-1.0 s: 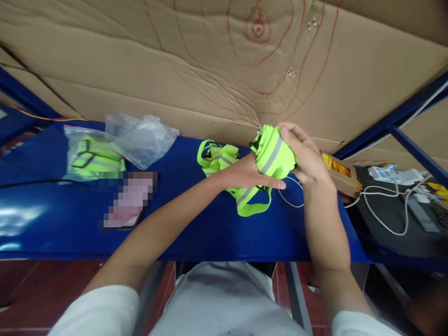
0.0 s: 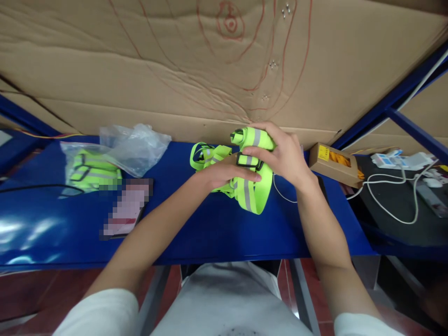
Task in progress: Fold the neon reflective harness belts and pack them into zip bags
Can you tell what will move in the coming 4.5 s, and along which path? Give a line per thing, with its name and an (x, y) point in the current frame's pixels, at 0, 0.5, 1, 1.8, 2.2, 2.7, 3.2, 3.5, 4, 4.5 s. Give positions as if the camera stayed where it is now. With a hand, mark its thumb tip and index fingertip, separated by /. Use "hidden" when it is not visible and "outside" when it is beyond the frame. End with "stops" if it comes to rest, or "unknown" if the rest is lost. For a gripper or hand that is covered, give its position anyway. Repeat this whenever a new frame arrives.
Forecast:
neon reflective harness belt: (253, 162) (266, 140) (274, 133) (275, 136) (274, 137) (252, 148) (258, 150) (255, 145) (255, 147) (250, 158)
left hand: (263, 180)/(264, 168) (260, 153)/(254, 146) (266, 166)/(265, 153) (241, 153)/(243, 133) (242, 166)/(246, 149) (268, 174)/(267, 156) (272, 173)/(270, 159) (260, 172)/(255, 163) unknown
right hand: (241, 150)/(246, 129) (257, 136)/(273, 110) (273, 126)/(287, 102) (289, 110)/(292, 98) (271, 125)/(281, 102) (242, 153)/(247, 116) (248, 151)/(258, 116) (253, 129)/(260, 132) (265, 119)/(246, 139) (242, 143)/(238, 143)

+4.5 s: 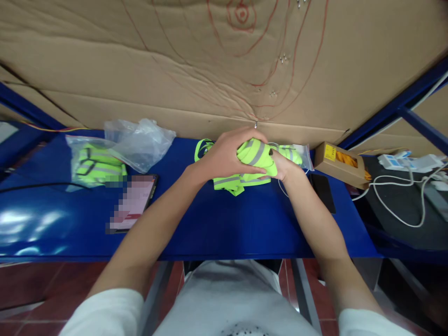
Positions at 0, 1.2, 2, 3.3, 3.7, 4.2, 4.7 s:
neon reflective harness belt: (257, 156) (285, 163) (258, 203) (265, 220) (287, 228) (282, 244) (292, 190)
clear zip bag: (143, 145) (146, 146) (219, 149) (226, 206) (230, 216) (237, 220) (234, 222)
left hand: (269, 173)/(268, 144) (163, 157)/(152, 134) (200, 149)/(190, 155) (191, 196)/(192, 187) (207, 215)/(212, 203) (225, 240)/(217, 196) (257, 246)/(267, 199)
right hand: (249, 140)/(244, 140) (277, 168)/(284, 153) (262, 212)/(250, 186) (272, 232)/(253, 214) (297, 241)/(270, 220) (302, 256)/(267, 238) (297, 196)/(286, 179)

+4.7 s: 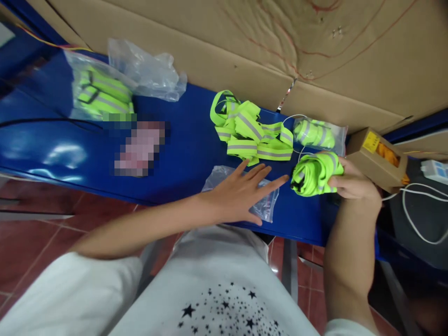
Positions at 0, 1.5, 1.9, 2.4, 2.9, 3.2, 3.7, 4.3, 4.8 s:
neon reflective harness belt: (316, 175) (276, 172) (277, 168) (274, 176) (266, 171) (226, 165) (236, 181) (252, 183) (254, 171)
clear zip bag: (242, 193) (223, 165) (230, 156) (226, 156) (237, 168) (225, 166) (238, 180) (253, 178) (255, 166)
left hand: (260, 222)/(285, 177) (261, 179)/(270, 146) (264, 187)/(280, 147) (260, 165)/(271, 156) (278, 177)/(271, 163) (265, 201)/(305, 169) (260, 168)/(258, 165) (266, 165)/(267, 155) (266, 166)/(257, 162)
right hand: (324, 182)/(312, 161) (269, 180)/(276, 155) (271, 179)/(273, 159) (269, 180)/(272, 162) (271, 171)/(270, 181) (247, 228)/(236, 191) (269, 164)/(260, 163) (279, 158)/(277, 167) (274, 158)/(275, 165)

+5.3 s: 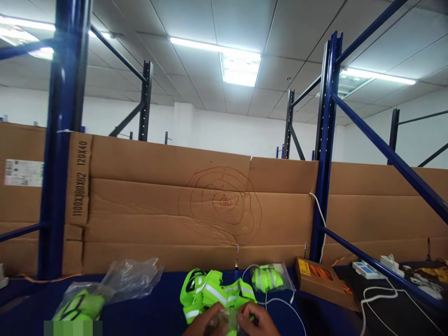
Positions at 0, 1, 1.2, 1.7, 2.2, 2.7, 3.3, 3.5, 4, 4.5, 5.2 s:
neon reflective harness belt: (230, 329) outside outside outside outside outside outside outside outside outside outside
clear zip bag: (228, 324) outside outside outside outside outside outside outside outside outside outside
left hand: (229, 321)/(225, 323) (224, 326)/outside (229, 325)/outside outside outside (223, 302)/(222, 298) (219, 309)/(225, 309) (222, 312)/(226, 312) (230, 322)/(237, 324) (235, 329)/(241, 334) (230, 330)/outside
right hand: (239, 313)/(247, 325) (244, 327)/outside (240, 325)/outside outside outside (246, 303)/(247, 306) (243, 306)/(250, 316) (243, 307)/(249, 318) (240, 319)/(245, 327) outside (233, 334)/outside

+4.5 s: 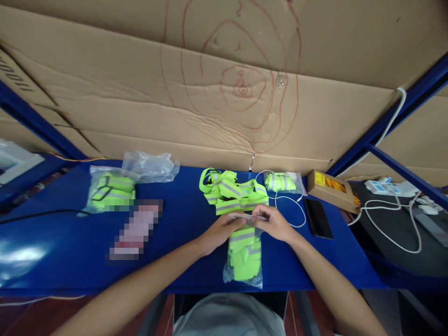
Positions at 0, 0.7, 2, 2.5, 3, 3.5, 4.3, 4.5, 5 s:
neon reflective harness belt: (245, 253) (247, 259) (252, 249) (252, 226) (165, 178) (158, 184) stops
clear zip bag: (244, 250) (247, 256) (251, 249) (254, 224) (167, 176) (159, 182) stops
clear zip bag: (151, 167) (151, 167) (151, 167) (151, 167) (151, 167) (141, 165) (195, 187) (197, 185) (195, 187)
left hand: (249, 219)/(252, 219) (244, 221)/(244, 229) (193, 174)/(198, 178) (216, 224)/(211, 192) (176, 185)/(157, 172) (141, 148)/(127, 155) (186, 217)/(197, 208) (191, 212)/(193, 206) (212, 212)/(212, 209)
right hand: (251, 221)/(253, 221) (247, 223)/(249, 226) (254, 211)/(254, 212) (266, 197)/(260, 200) (273, 192)/(263, 195) (262, 196)/(257, 202) (240, 220)/(237, 202) (228, 221)/(228, 198) (233, 209)/(232, 182)

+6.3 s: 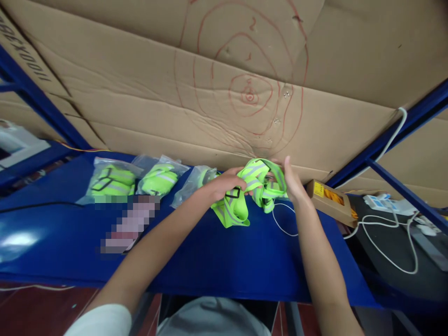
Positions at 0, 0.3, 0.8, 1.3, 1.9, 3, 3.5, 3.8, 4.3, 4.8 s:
neon reflective harness belt: (249, 189) (242, 180) (231, 180) (248, 198) (244, 206) (240, 197) (241, 197) (239, 199) (240, 206) (251, 229)
left hand: (247, 190)/(257, 179) (244, 183)/(252, 170) (222, 174)/(228, 164) (232, 185)/(239, 159) (256, 188)/(255, 179) (228, 142)/(217, 144) (107, 101)/(109, 113) (80, 85)/(93, 81) (125, 108)/(131, 103) (238, 175)/(246, 184)
right hand: (282, 156)/(269, 161) (258, 191)/(255, 165) (248, 216)/(237, 208) (285, 185)/(280, 175) (258, 193)/(256, 165) (307, 168)/(312, 163) (382, 172)/(393, 168) (413, 169)/(403, 170) (414, 173)/(400, 170) (318, 197)/(314, 206)

